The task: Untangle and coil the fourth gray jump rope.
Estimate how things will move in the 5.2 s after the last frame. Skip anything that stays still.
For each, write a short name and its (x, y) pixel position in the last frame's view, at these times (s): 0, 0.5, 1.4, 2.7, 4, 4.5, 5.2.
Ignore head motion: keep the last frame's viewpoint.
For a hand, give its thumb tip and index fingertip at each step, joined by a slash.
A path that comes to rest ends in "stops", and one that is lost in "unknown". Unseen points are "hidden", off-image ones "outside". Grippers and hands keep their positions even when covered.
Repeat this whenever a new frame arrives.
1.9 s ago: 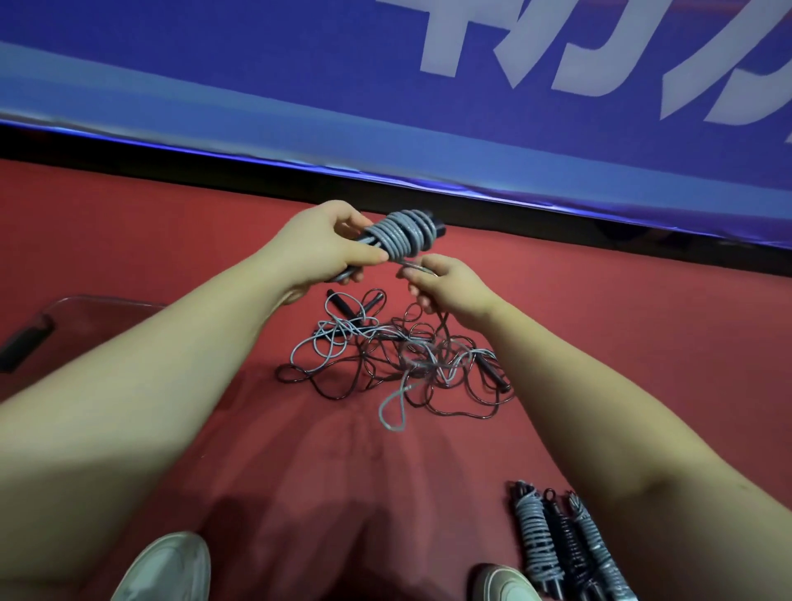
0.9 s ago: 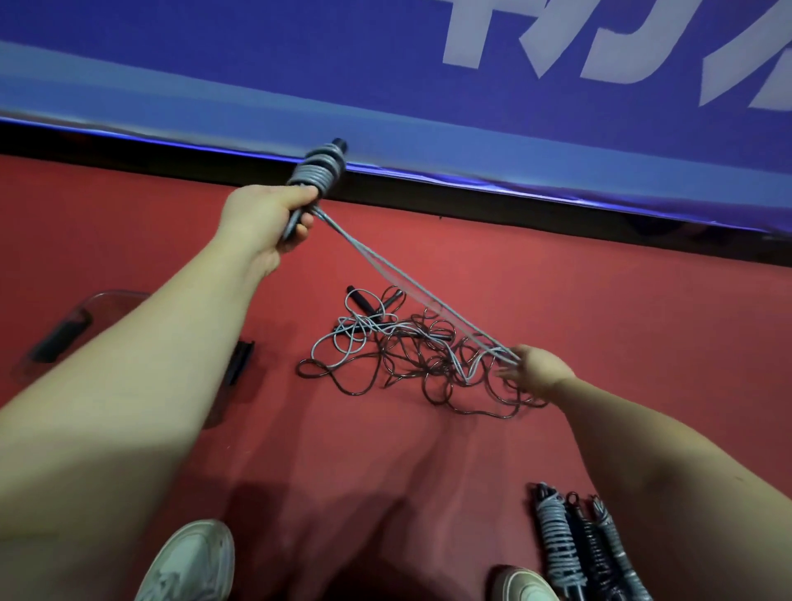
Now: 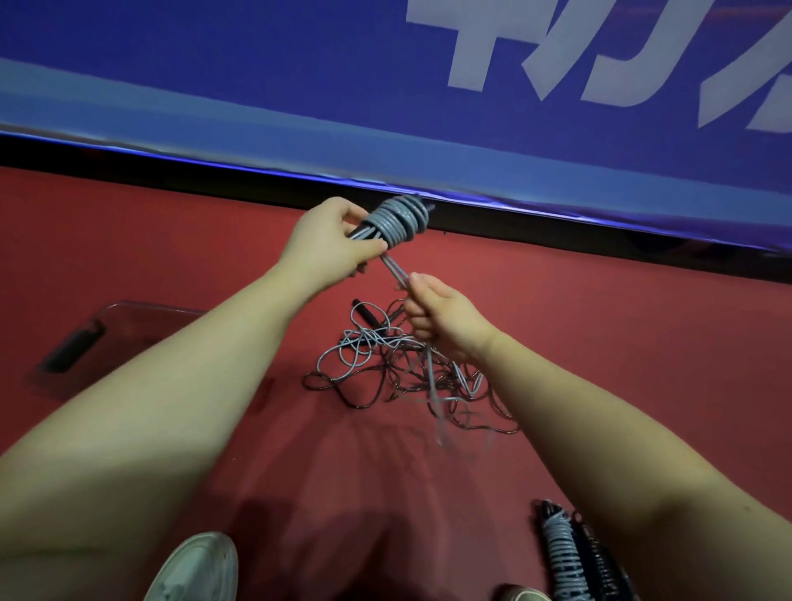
gray jump rope with black handles: (390, 224) (386, 274) (468, 360) (355, 235) (452, 366) (501, 363) (440, 261)
left hand: (383, 246)/(369, 224) (368, 293)/(365, 262) (435, 369)/(440, 316) (334, 259)/(330, 229) (413, 372)/(411, 328) (459, 375)/(485, 334) (403, 291)/(403, 270)
right hand: (406, 275)/(399, 290) (382, 297)/(390, 289) (445, 314)/(441, 326) (407, 304)/(403, 317) (434, 301)/(430, 280) (454, 334)/(444, 323) (435, 325)/(442, 328)

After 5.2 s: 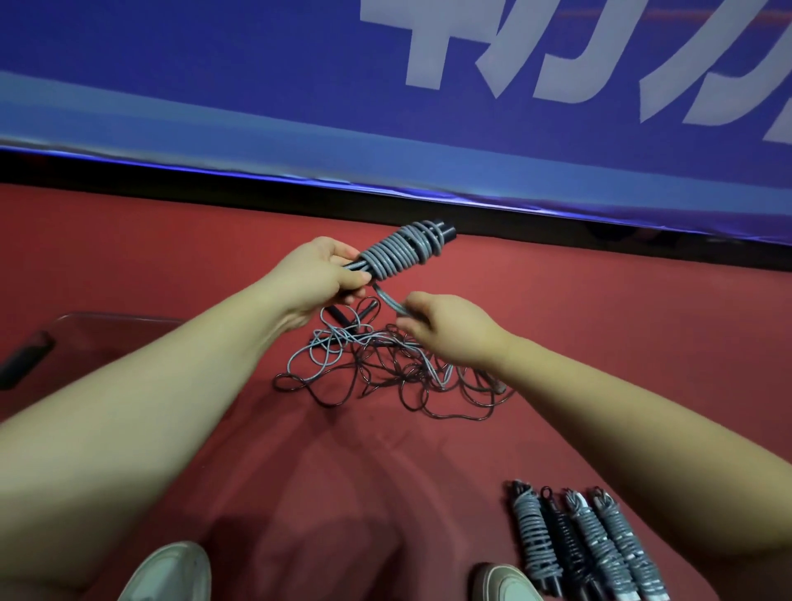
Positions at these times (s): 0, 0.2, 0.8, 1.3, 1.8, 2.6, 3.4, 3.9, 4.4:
gray jump rope with black handles: (396, 253) (391, 264) (441, 386) (498, 348) (395, 211) (442, 299) (418, 274) (380, 272) (447, 281)
left hand: (362, 283)/(360, 263) (357, 291)/(355, 272) (403, 377)/(408, 349) (433, 346)/(438, 298) (362, 246)/(370, 230) (401, 293)/(407, 265) (431, 281)/(408, 235) (393, 262)/(381, 213) (453, 270)/(453, 244)
right hand: (394, 315)/(402, 318) (396, 300)/(377, 291) (422, 334)/(413, 329) (435, 308)/(444, 300) (387, 323)/(373, 320) (418, 243)/(422, 254) (421, 212)/(424, 225) (413, 222)/(418, 219) (527, 213)/(530, 211)

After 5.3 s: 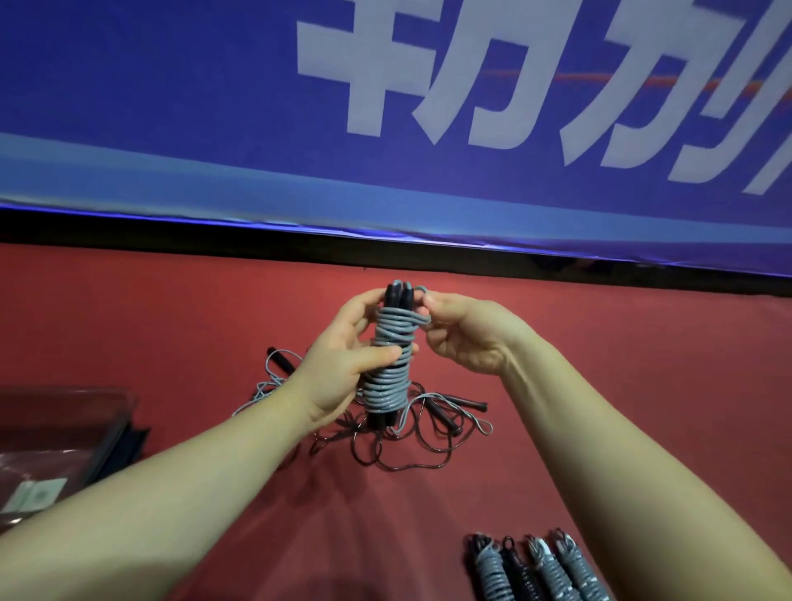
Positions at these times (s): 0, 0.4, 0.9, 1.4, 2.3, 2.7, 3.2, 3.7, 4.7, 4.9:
gray jump rope with black handles: (390, 356) (381, 348) (385, 365) (383, 367) (341, 359) (343, 348) (330, 337) (335, 341) (366, 385) (376, 382)
left hand: (406, 358)/(399, 296) (393, 341)/(379, 283) (397, 361)/(407, 304) (392, 365)/(403, 304) (357, 333)/(364, 297) (364, 330)/(366, 291) (349, 306)/(366, 292) (364, 270)/(372, 279) (391, 309)/(404, 314) (412, 313)/(417, 315)
right hand: (415, 302)/(407, 297) (412, 289)/(404, 286) (427, 324)/(419, 322) (413, 315)/(415, 315) (410, 306)/(377, 287) (408, 304)/(396, 287) (395, 291)/(390, 272) (375, 277)/(374, 280) (399, 333)/(397, 326) (414, 328)/(412, 319)

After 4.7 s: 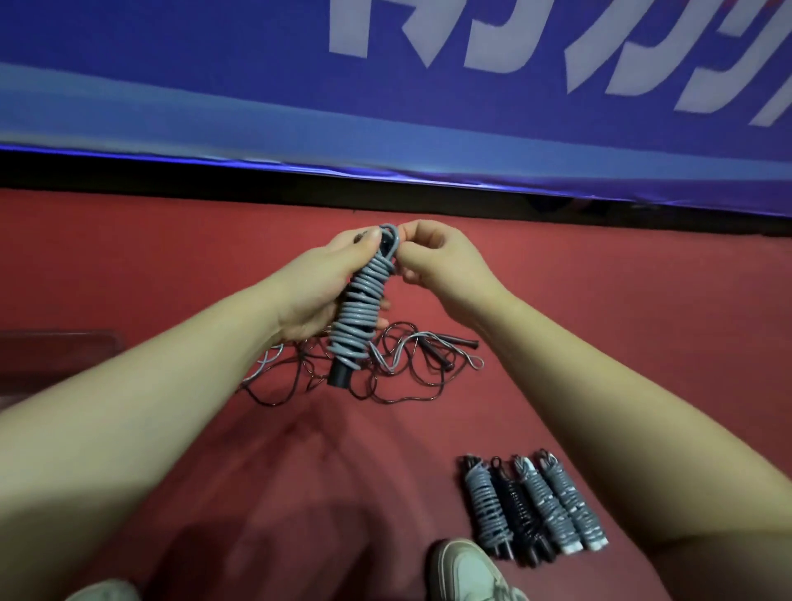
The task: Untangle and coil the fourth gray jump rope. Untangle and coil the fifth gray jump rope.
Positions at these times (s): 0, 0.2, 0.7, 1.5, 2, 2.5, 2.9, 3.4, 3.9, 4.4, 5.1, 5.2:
gray jump rope with black handles: (360, 306) (365, 302) (368, 303) (348, 317) (339, 305) (390, 353) (448, 480) (452, 530) (453, 510) stops
gray jump rope with black handles: (384, 359) (384, 359) (384, 359) (384, 359) (384, 359) (384, 359) (384, 359) (384, 359) (384, 359) (310, 308) (339, 193) (347, 196)
left hand: (384, 232)/(397, 238) (406, 235)/(411, 240) (410, 238)/(414, 249) (385, 254)/(387, 279) (351, 296)/(359, 286) (400, 347)/(402, 340) (452, 469)/(446, 462) (424, 492)/(416, 487) (351, 377)/(350, 377) (316, 353)/(317, 353) (284, 233)/(294, 252) (290, 203)/(296, 225)
right hand: (393, 259)/(390, 250) (408, 254)/(406, 243) (406, 251)/(415, 252) (408, 268)/(397, 255) (391, 254)/(375, 235) (418, 317)/(415, 301) (467, 452)/(459, 440) (452, 478)/(446, 476) (392, 372)/(391, 366) (366, 339)/(369, 343) (415, 187)/(402, 206) (430, 231)/(422, 245)

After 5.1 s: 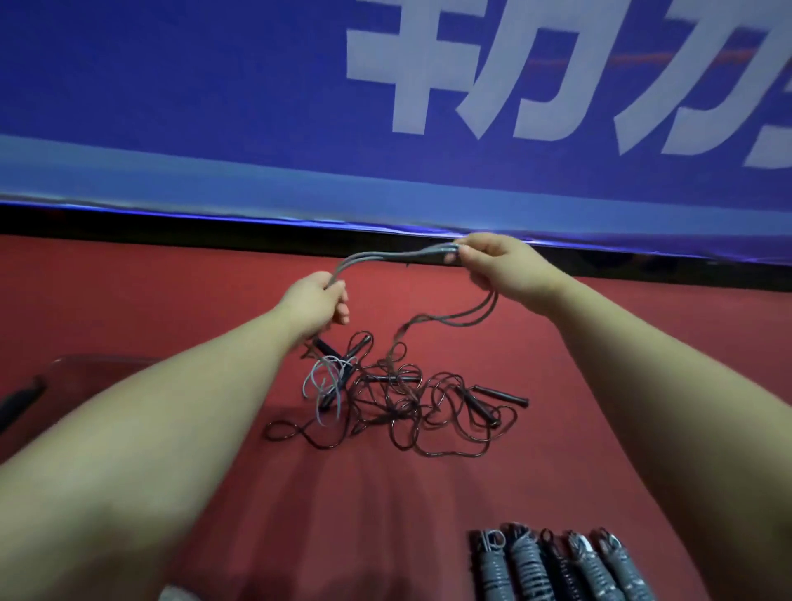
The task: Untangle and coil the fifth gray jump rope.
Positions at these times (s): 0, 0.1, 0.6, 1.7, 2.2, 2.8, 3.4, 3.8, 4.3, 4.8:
gray jump rope with black handles: (386, 257) (389, 256) (390, 266) (420, 294) (407, 306) (401, 318) (378, 362) (359, 354) (349, 352) (353, 341)
left hand: (343, 284)/(349, 301) (349, 260)/(353, 278) (337, 289)/(338, 283) (351, 378)/(351, 381) (398, 303)/(394, 295) (346, 396)/(349, 404) (394, 304)/(393, 313) (374, 279)/(379, 289) (355, 376)/(329, 312) (336, 353)/(333, 338)
right hand: (458, 247)/(446, 263) (472, 285)/(465, 298) (436, 267)/(444, 270) (499, 203)/(498, 236) (405, 316)/(410, 329) (485, 267)/(482, 276) (375, 388)/(349, 383) (354, 363)/(346, 370) (349, 322)/(349, 326) (358, 316)/(356, 320)

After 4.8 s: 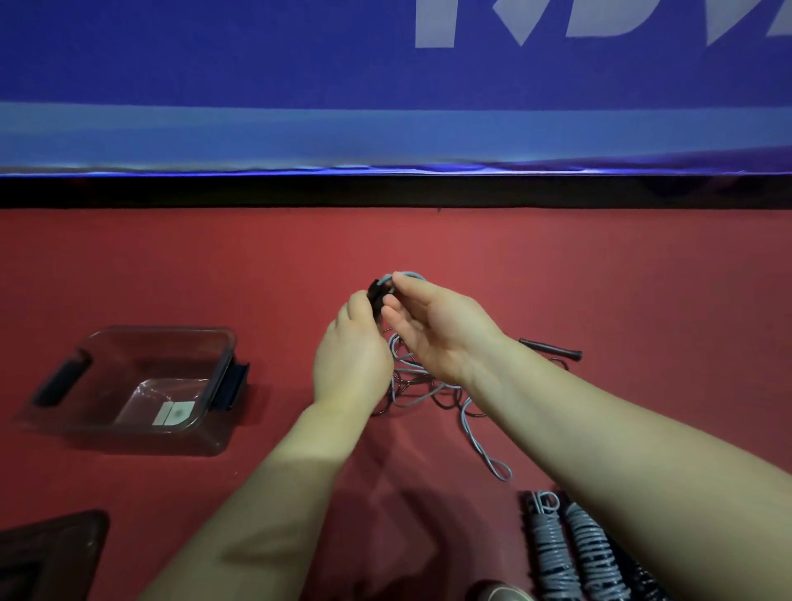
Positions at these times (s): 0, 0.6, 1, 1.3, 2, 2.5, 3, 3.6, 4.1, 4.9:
gray jump rope with black handles: (385, 304) (380, 314) (359, 310) (341, 296) (343, 299) (344, 295) (345, 299) (359, 379) (373, 402) (394, 403)
left hand: (367, 319)/(363, 301) (372, 329)/(381, 312) (357, 325)/(362, 315) (345, 305)/(355, 300) (332, 293)/(331, 275) (331, 280)/(328, 266) (336, 291)/(328, 280) (309, 335)/(333, 326) (388, 396)/(398, 389) (412, 406)/(419, 395)
right hand: (389, 276)/(387, 281) (402, 288)/(394, 305) (403, 299)/(386, 311) (385, 284)/(380, 305) (392, 308)/(396, 335) (399, 295)/(399, 321) (395, 285)/(393, 311) (389, 332)/(399, 338) (383, 340)/(388, 348) (396, 324)/(389, 327)

